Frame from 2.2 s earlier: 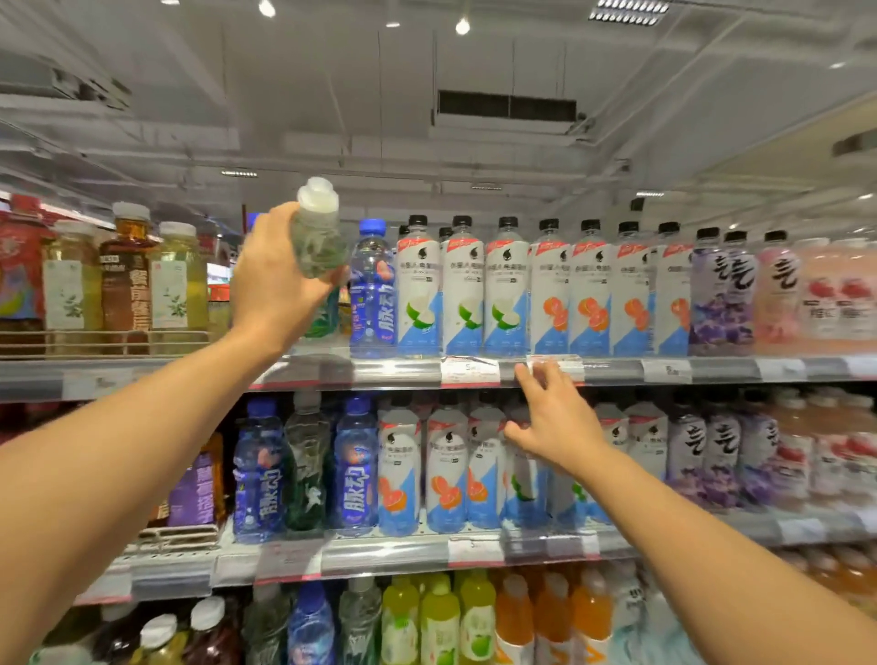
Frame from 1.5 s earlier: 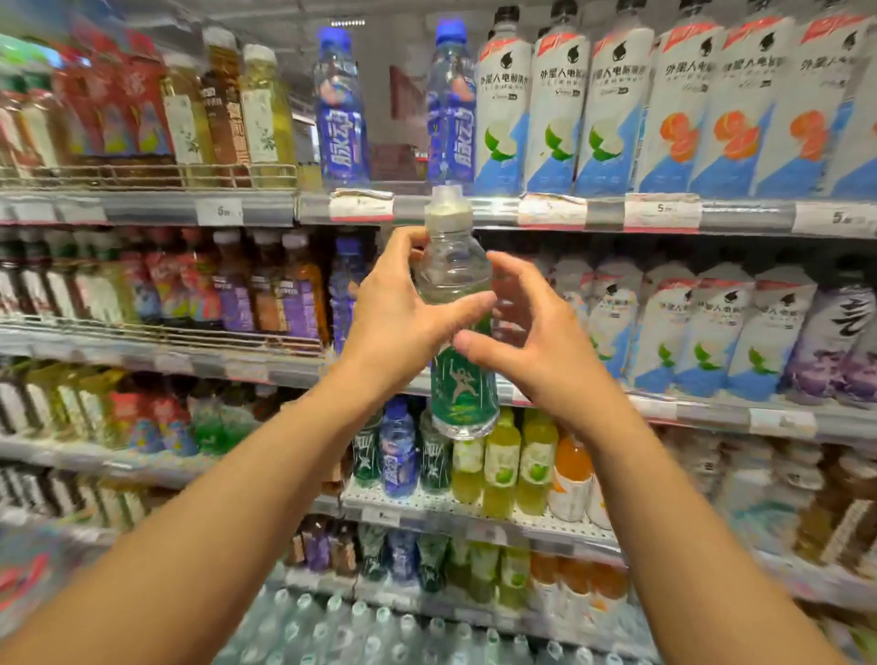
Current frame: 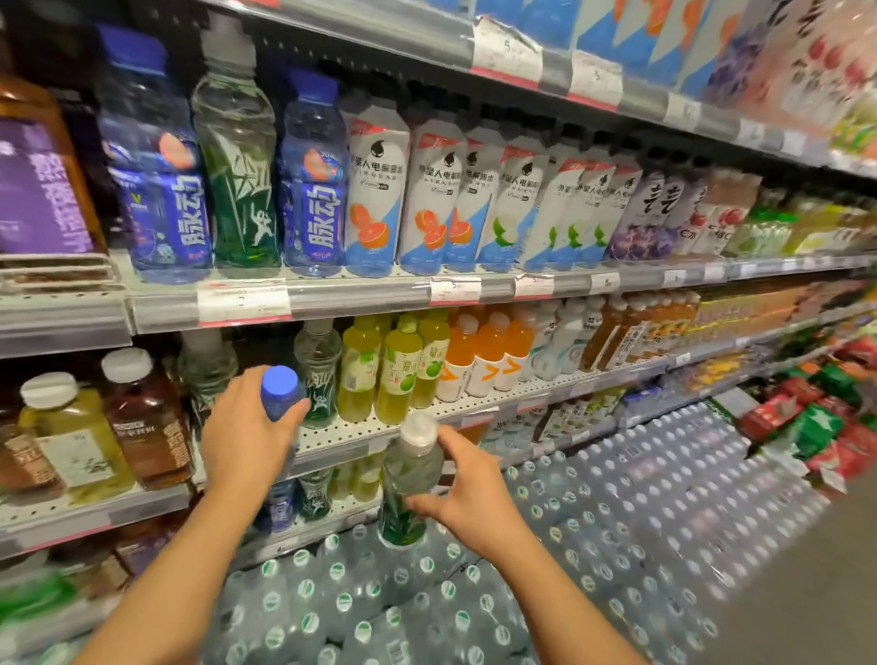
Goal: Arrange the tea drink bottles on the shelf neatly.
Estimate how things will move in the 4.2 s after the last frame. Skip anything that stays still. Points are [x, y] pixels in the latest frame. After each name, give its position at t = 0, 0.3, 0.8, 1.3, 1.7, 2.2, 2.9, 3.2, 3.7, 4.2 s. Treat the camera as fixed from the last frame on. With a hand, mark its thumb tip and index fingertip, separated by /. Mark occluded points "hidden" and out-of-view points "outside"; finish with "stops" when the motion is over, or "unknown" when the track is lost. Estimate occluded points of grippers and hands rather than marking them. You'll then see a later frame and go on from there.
clear sports drink bottle with green label: [410, 480] [321, 447] [244, 412] [257, 396] [259, 386] [268, 365] stops
blue Mizone drink bottle: [279, 418] [220, 472] [130, 525] [163, 511] [176, 501] [201, 495] [224, 487] [239, 473] [256, 396] [333, 133]
left hand: [307, 403]/[275, 379] [235, 453]/[191, 431] [160, 504]/[109, 477] [191, 493]/[144, 463] [200, 482]/[154, 453] [226, 480]/[182, 450] [248, 469]/[204, 438] [260, 447]/[220, 418] [283, 326]/[231, 308] [231, 70]/[172, 5]
right hand: [403, 502]/[414, 428] [325, 466]/[344, 396] [257, 428]/[270, 365] [264, 425]/[306, 408] [267, 416]/[296, 415] [313, 375]/[320, 365] [311, 368]/[340, 340] [311, 371]/[340, 332] [256, 417]/[260, 322] [326, 118]/[360, 15]

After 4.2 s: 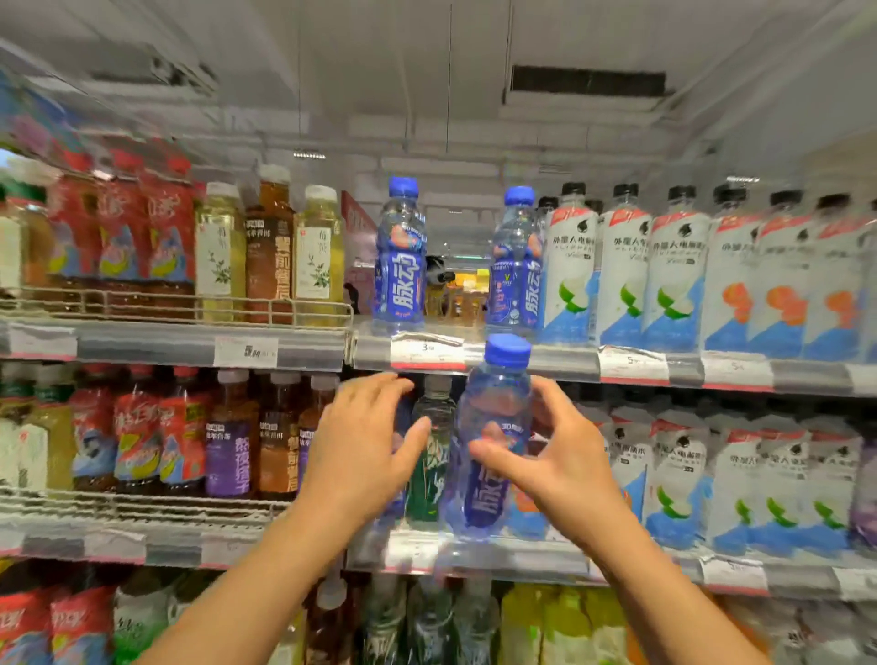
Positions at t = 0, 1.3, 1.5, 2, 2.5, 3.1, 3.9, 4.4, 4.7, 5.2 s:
blue Mizone drink bottle: [489, 436] [457, 261] stops
clear sports drink bottle with green label: [430, 452] [430, 452] [430, 452] [430, 452] [442, 459] [531, 584] outside outside outside outside
left hand: [428, 421]/[408, 385] [413, 405]/[399, 354] [409, 401]/[397, 354] [405, 402]/[398, 352] [406, 401]/[399, 351] [410, 582]/[411, 548] outside outside outside outside
right hand: [473, 453]/[499, 391] [447, 235]/[482, 229] [462, 267]/[472, 267] [417, 414]/[450, 399] [435, 435]/[461, 417] [560, 567]/[585, 553] outside outside outside outside

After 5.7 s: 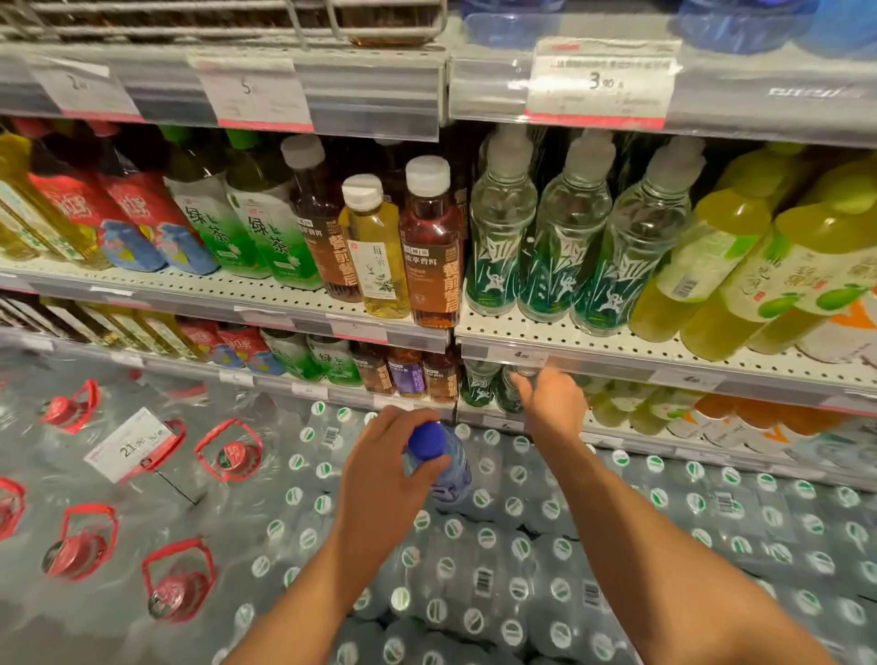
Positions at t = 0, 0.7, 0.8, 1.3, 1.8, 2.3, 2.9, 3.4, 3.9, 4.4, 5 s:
blue Mizone drink bottle: [440, 461] [468, 439] [491, 428] [720, 71] outside outside outside stops
brown-label pu'er tea bottle: outside outside outside outside outside outside outside outside outside outside [90, 166]
left hand: [444, 457]/[437, 421] [485, 423]/[474, 391] [515, 402]/[500, 370] [508, 115]/[482, 49] [435, 143]/[392, 29] [437, 145]/[399, 37] [374, 141]/[366, 41] outside outside outside outside
right hand: [514, 371]/[539, 401] [493, 471]/[508, 407] [483, 473]/[528, 375] [649, 90]/outside outside outside [571, 97]/[574, 12] [523, 190]/[562, 26] [482, 172]/[559, 37] [483, 182]/[544, 90] [214, 201]/[238, 84]

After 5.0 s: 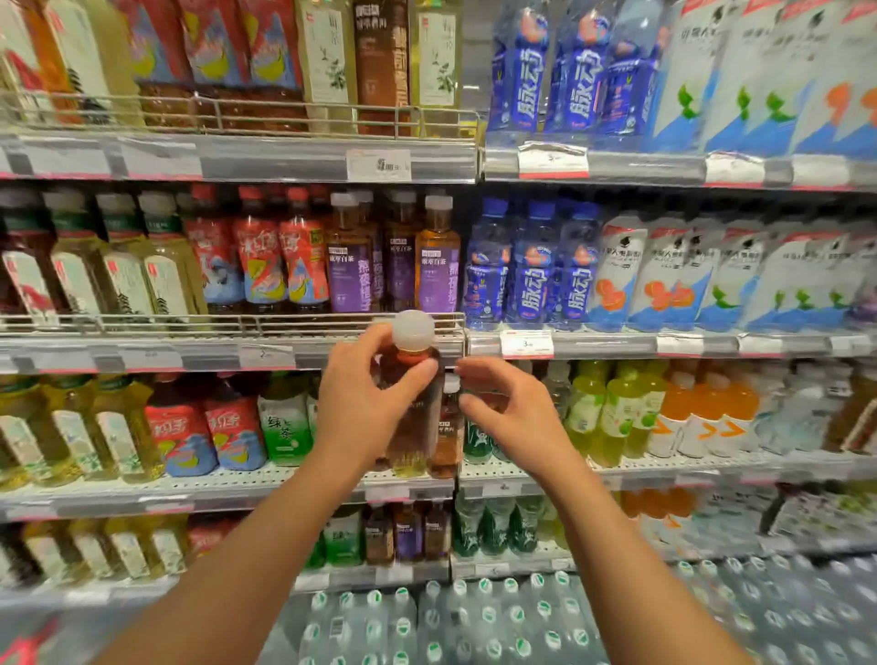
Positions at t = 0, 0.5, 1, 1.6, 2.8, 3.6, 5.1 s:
brown-label pu'er tea bottle: [411, 394] [475, 497] [506, 553] [543, 607] [408, 534] [405, 525] hidden
purple-label white tea bottle: [407, 532] [407, 532] [407, 532] [405, 525] [299, 615] [310, 616] [398, 482]
left hand: [433, 363]/[413, 335] [489, 458]/[479, 426] [398, 565]/[395, 545] [421, 515]/[410, 533] [305, 615]/[302, 580] [315, 615]/[314, 579] [387, 432]/[392, 413]
right hand: [459, 399]/[456, 367] [460, 509]/[476, 459] [489, 548]/[517, 504] [540, 615]/[558, 594] [403, 559]/[412, 527] [394, 532]/[419, 524] [379, 487]/[396, 442]

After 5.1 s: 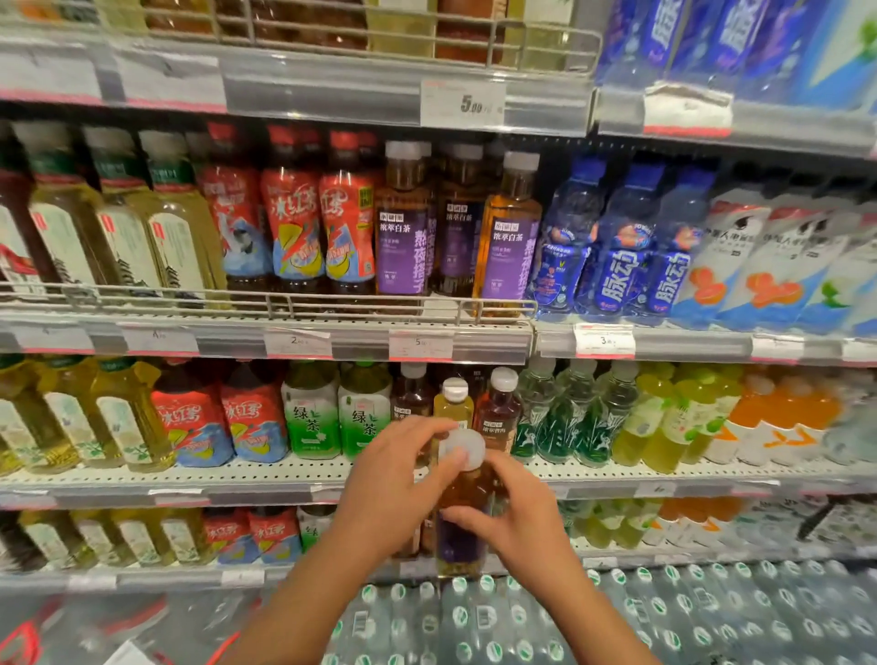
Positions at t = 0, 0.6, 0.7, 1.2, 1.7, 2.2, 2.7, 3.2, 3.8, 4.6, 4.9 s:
purple-label white tea bottle: [463, 505] [471, 204] [460, 206] [445, 230] [449, 224] [452, 216] stops
yellow tea bottle with white label: [454, 404] [454, 404] [454, 404] [454, 404] [454, 404] [454, 404] [449, 435] [490, 409] [468, 245] [394, 135] [405, 124]
brown-label pu'er tea bottle: [470, 27] [470, 27] [470, 27] [470, 27] [470, 27] [470, 27] [470, 27] [470, 27] [470, 27] [470, 27] outside
left hand: [462, 454]/[459, 425] [401, 342]/[379, 285] [400, 339]/[378, 289] [396, 344]/[378, 293] [396, 346]/[377, 295] [396, 345]/[377, 296] [397, 343]/[378, 293] [414, 326]/[407, 293] [493, 231]/[468, 175] [425, 111]/[371, 62] [435, 96]/[390, 43]
right hand: [444, 513]/[460, 457] [464, 212]/[498, 164] [453, 218]/[484, 171] [429, 223]/[468, 195] [442, 228]/[481, 181] [459, 421]/[456, 382] [448, 417]/[454, 391] [484, 349]/[494, 327] [445, 107]/[452, 105] outside outside

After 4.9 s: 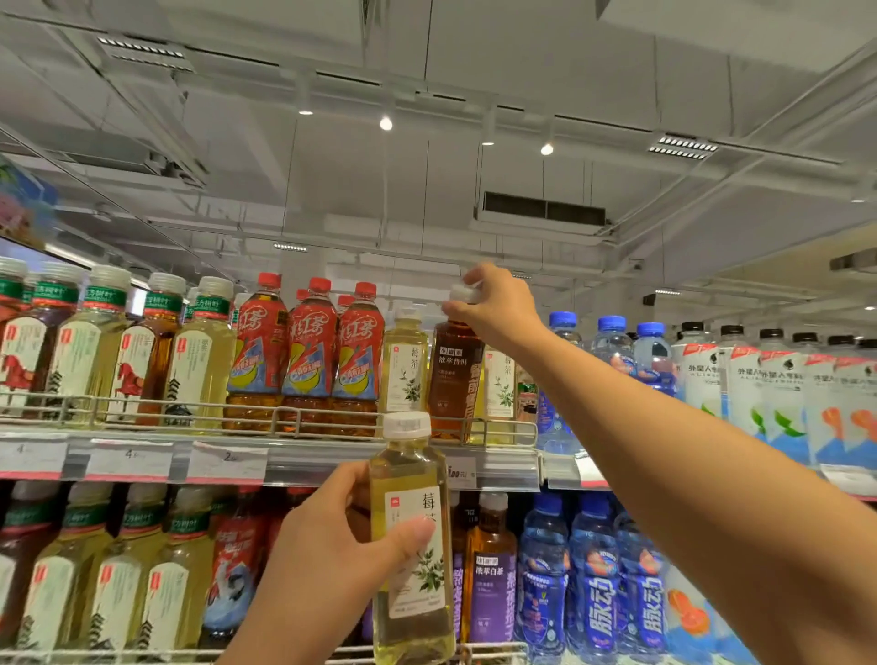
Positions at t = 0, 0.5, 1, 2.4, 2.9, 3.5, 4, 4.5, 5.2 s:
yellow tea bottle with white label: [410, 542] [421, 593] outside outside outside [497, 356] [449, 363] [447, 378] [452, 381]
brown-label pu'er tea bottle: [456, 366] [537, 470] outside outside outside hidden hidden hidden hidden
left hand: [432, 526]/[401, 482] [442, 586]/[411, 528] outside outside outside/[440, 630] [404, 491]/[388, 427] [405, 492]/[388, 435] [402, 485]/[386, 439] [420, 327]/[408, 315]
right hand: [443, 301]/[466, 278] [494, 364]/[505, 364] outside outside [453, 655]/[448, 615] [505, 318]/[508, 309] [442, 322]/[447, 312] [431, 329]/[450, 309] [437, 322]/[453, 323]

